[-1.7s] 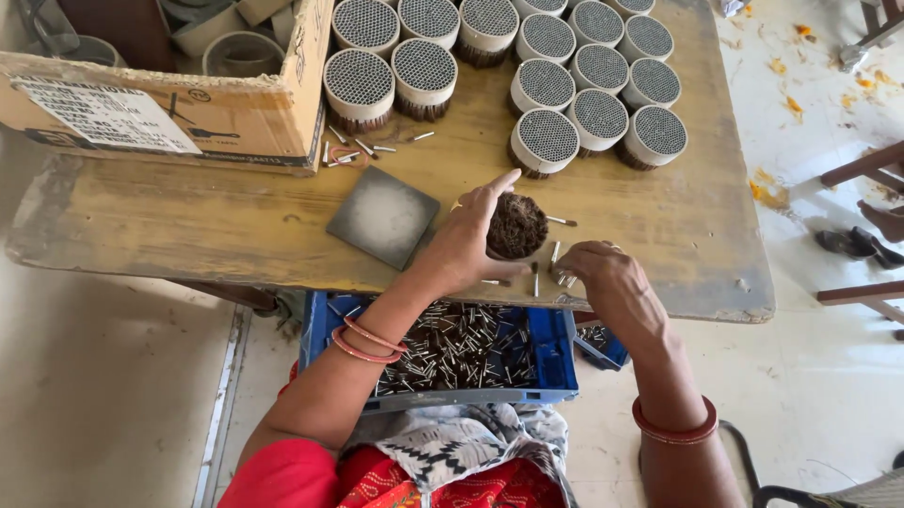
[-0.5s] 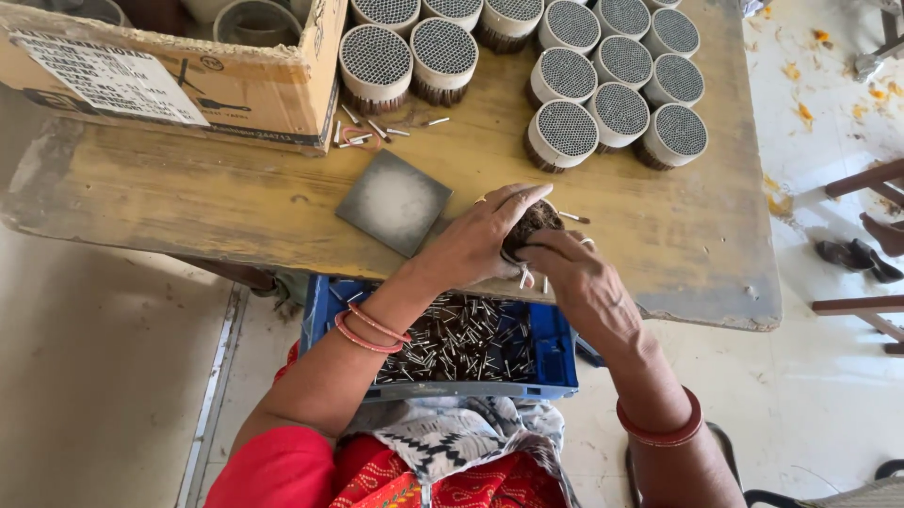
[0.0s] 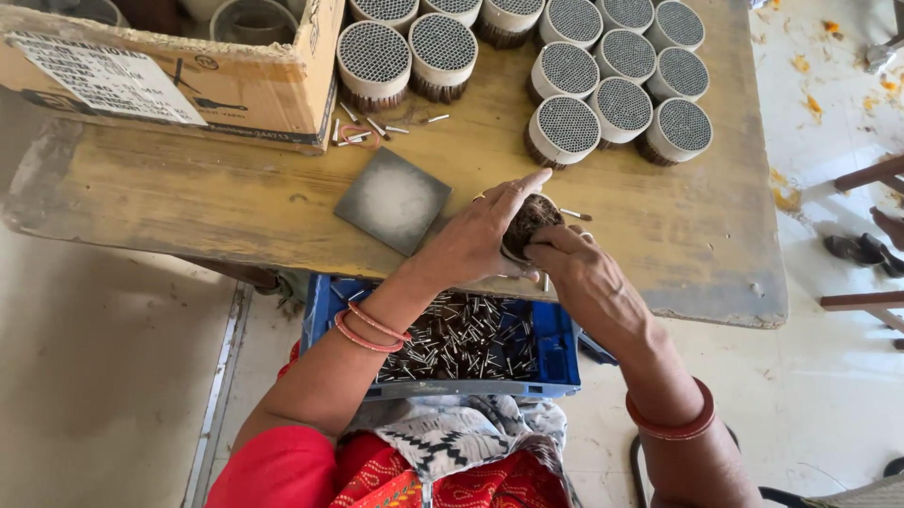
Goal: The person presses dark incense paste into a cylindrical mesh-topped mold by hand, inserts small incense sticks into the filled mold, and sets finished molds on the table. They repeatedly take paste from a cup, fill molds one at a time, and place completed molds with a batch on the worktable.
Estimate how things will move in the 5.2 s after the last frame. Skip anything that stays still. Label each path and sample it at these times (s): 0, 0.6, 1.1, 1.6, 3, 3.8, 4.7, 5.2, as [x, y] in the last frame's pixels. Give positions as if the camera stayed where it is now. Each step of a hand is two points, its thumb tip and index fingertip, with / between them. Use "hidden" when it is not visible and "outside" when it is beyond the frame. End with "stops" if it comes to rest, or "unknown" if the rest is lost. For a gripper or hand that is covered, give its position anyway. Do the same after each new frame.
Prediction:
white cylindrical mold filled with brown bristle sticks: [531, 230] [525, 226] [520, 218] [532, 216] [524, 216] [526, 221] [485, 203] [520, 235]
bunch of small metal sticks with brown tips: [541, 277] [599, 258] stops
left hand: [532, 282]/[545, 171] [539, 271]/[525, 153] [537, 263]/[507, 143] [547, 266]/[510, 139] [523, 249]/[500, 153] [520, 268]/[514, 176] [449, 156]/[485, 160] [505, 192]/[541, 200]
right hand: [551, 266]/[528, 250] [558, 232]/[550, 204] [520, 228]/[520, 206] [616, 215]/[567, 170] [546, 238]/[560, 165] [524, 254]/[545, 178] [502, 256]/[487, 238] [560, 221]/[565, 216]

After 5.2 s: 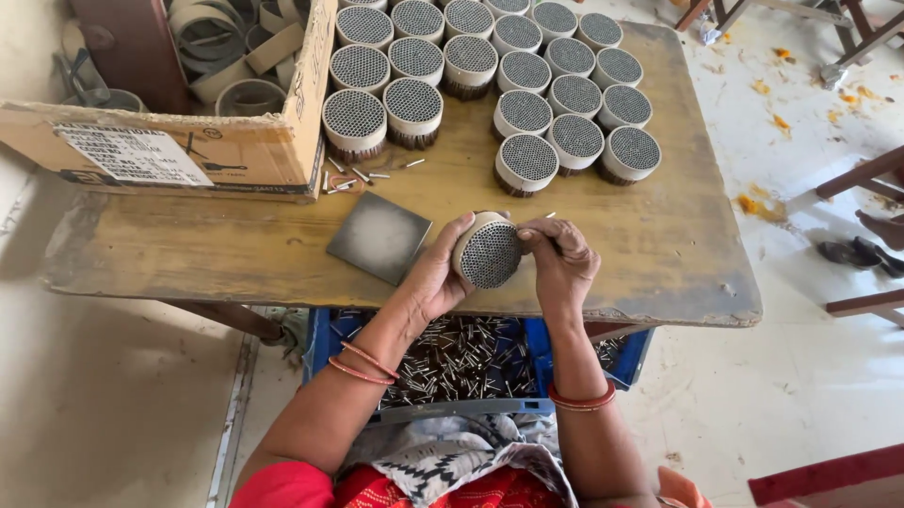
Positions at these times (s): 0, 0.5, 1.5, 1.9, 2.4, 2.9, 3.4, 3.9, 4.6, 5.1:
bunch of small metal sticks with brown tips: [530, 255] [530, 255] [530, 255] [530, 255] [530, 255] [530, 255] [535, 255] [543, 255] [464, 254] [469, 278]
left hand: [468, 212]/[503, 217] [507, 287]/[515, 209] [500, 274]/[503, 211] [505, 275]/[475, 178] [512, 289]/[467, 173] [514, 281]/[472, 178] [509, 262]/[468, 181] [494, 266]/[493, 247] [456, 250]/[474, 254] [474, 285]/[488, 292]
right hand: [521, 233]/[523, 228] [626, 414]/[639, 403] [512, 267]/[489, 242] [462, 292]/[482, 214] [558, 253]/[570, 196] [522, 247]/[540, 196] [555, 276]/[557, 265] [550, 264]/[557, 255] [597, 277]/[598, 258] [568, 268]/[572, 254]

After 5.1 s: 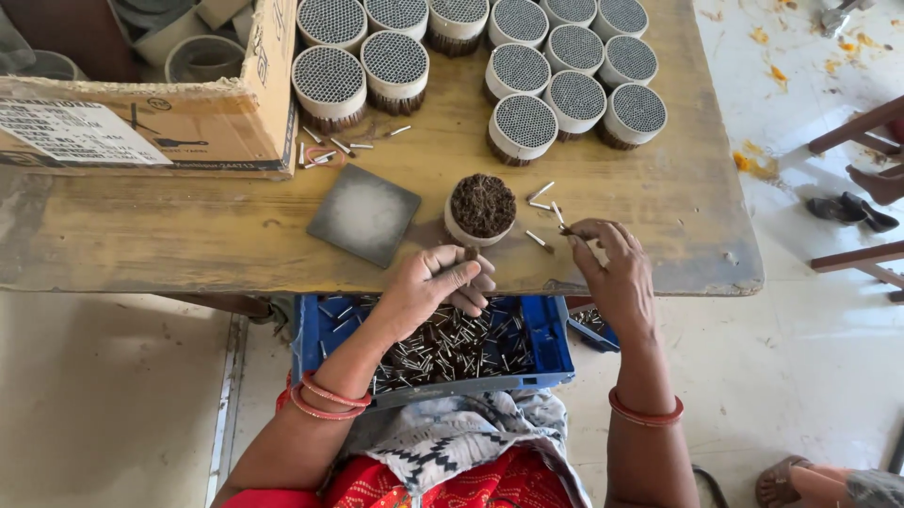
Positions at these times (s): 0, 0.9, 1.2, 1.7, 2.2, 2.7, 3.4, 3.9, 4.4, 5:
bunch of small metal sticks with brown tips: [470, 262] [492, 288] [487, 297] [461, 271] [477, 294] [477, 283] [474, 279] [478, 289] [460, 303] [525, 265]
left hand: [472, 262]/[487, 269] [496, 296]/[508, 289] [493, 307]/[507, 304] [467, 276]/[482, 285] [474, 274]/[493, 282] [482, 271]/[494, 276] [474, 262]/[493, 262] [496, 295]/[508, 290] [485, 307]/[476, 249] [506, 262]/[488, 166]
right hand: [573, 243]/[577, 228] [520, 291]/[517, 288] [517, 271]/[512, 261] [555, 234]/[558, 226] [529, 281]/[522, 272] [526, 282]/[515, 265] [506, 288]/[494, 268] [477, 321]/[493, 253] [486, 310]/[480, 292] [541, 250]/[530, 241]

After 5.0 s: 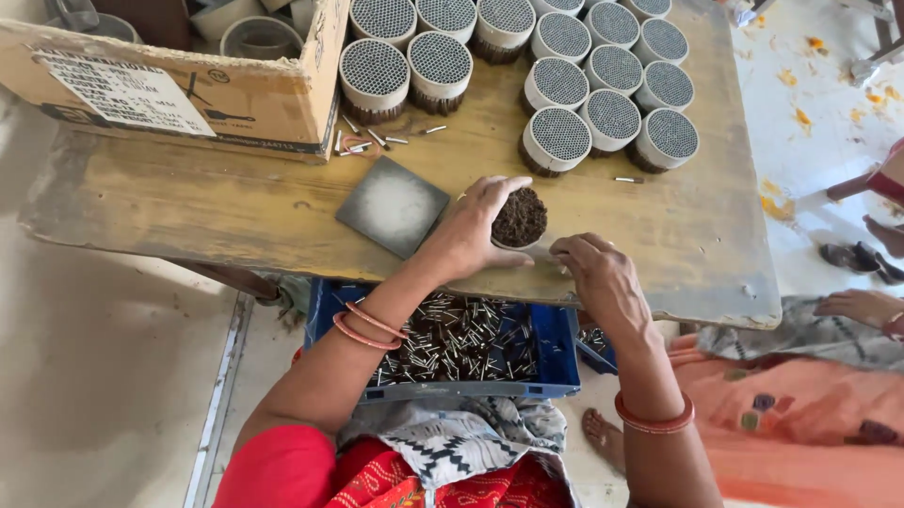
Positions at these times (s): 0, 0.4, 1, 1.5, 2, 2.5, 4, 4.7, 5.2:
white cylindrical mold filled with brown bristle sticks: [517, 220] [518, 220] [519, 226] [519, 228] [508, 228] [517, 231] [518, 224] [513, 234] [512, 241]
bunch of small metal sticks with brown tips: [564, 267] [552, 267] [527, 259] hidden hidden hidden hidden hidden hidden
left hand: [529, 265]/[522, 169] [530, 266]/[544, 204] [530, 282]/[532, 166] [528, 282]/[530, 162] [536, 270]/[501, 145] [531, 278]/[500, 152] [514, 266]/[509, 186] [504, 273]/[499, 196] [514, 293]/[534, 201]
right hand: [565, 257]/[555, 246] [552, 259]/[544, 247] [534, 268]/[522, 246] [536, 258]/[521, 252] [477, 292]/[518, 191] [507, 277]/[553, 166] [526, 260]/[542, 187] [537, 269]/[546, 211] [524, 280]/[511, 232]

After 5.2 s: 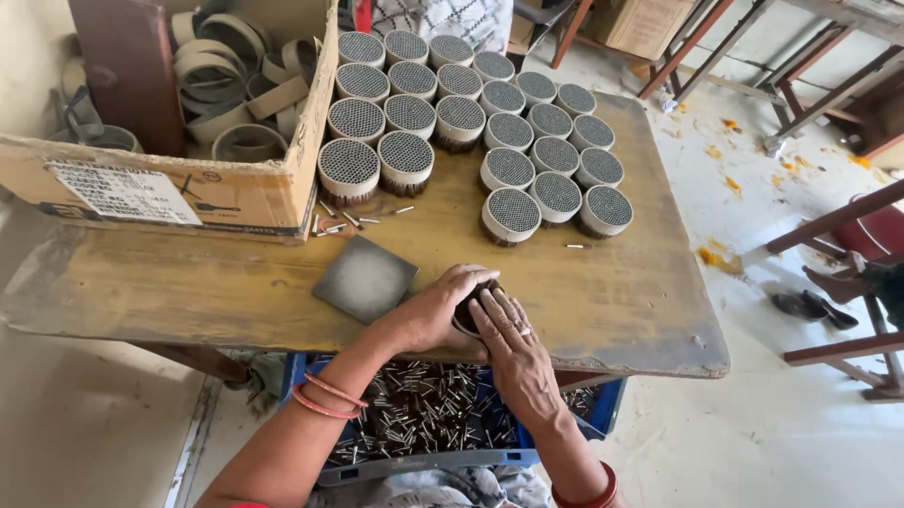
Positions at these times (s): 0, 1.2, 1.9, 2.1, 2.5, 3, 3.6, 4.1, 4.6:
white cylindrical mold filled with brown bristle sticks: [477, 308] [464, 321] [450, 304] [469, 312] [481, 304] [477, 318] [471, 308] [474, 310] [466, 313]
left hand: [484, 358]/[495, 269] [475, 352]/[464, 247] [476, 331]/[482, 261] [477, 327]/[484, 258] [434, 321]/[452, 272] [434, 340]/[473, 279] [448, 338]/[467, 274] [447, 343]/[466, 273] [458, 315]/[463, 274]
right hand: [492, 344]/[475, 300] [446, 375]/[471, 286] [435, 346]/[454, 268] [466, 361]/[499, 279] [509, 351]/[521, 282] [475, 357]/[491, 286] [475, 349]/[475, 276] [477, 351]/[480, 280] [468, 356]/[472, 277]

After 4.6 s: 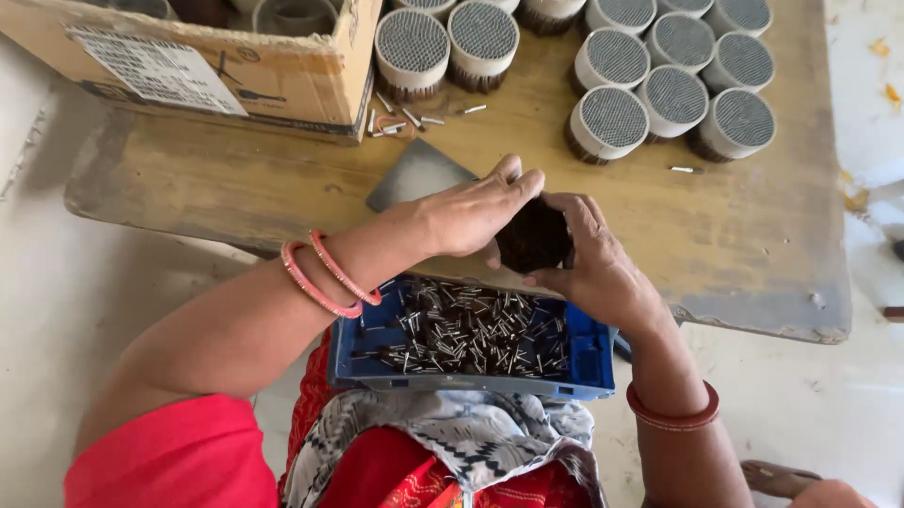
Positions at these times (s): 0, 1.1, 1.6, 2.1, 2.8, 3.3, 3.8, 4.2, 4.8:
white cylindrical mold filled with brown bristle sticks: [533, 236] [526, 234] [498, 215] [439, 196] [443, 194] [457, 218] [471, 198] [475, 225] [494, 255]
large blue plastic crate of small sticks: [473, 336] [473, 336] [473, 336] [473, 336] [457, 323] [485, 336] [498, 329] [494, 331] [488, 327]
left hand: [524, 237]/[533, 192] [494, 246]/[531, 184] [515, 268]/[502, 179] [454, 231]/[436, 145] [457, 237]/[440, 152] [471, 262]/[445, 178] [514, 275]/[485, 171] [501, 279]/[482, 193] [500, 308]/[502, 220]
right hand: [528, 282]/[546, 195] [517, 277]/[545, 194] [597, 227]/[609, 184] [650, 232]/[648, 226] [411, 267]/[419, 229] [476, 272]/[495, 239] [495, 289]/[535, 250] [497, 292]/[530, 255] [497, 289]/[520, 256]

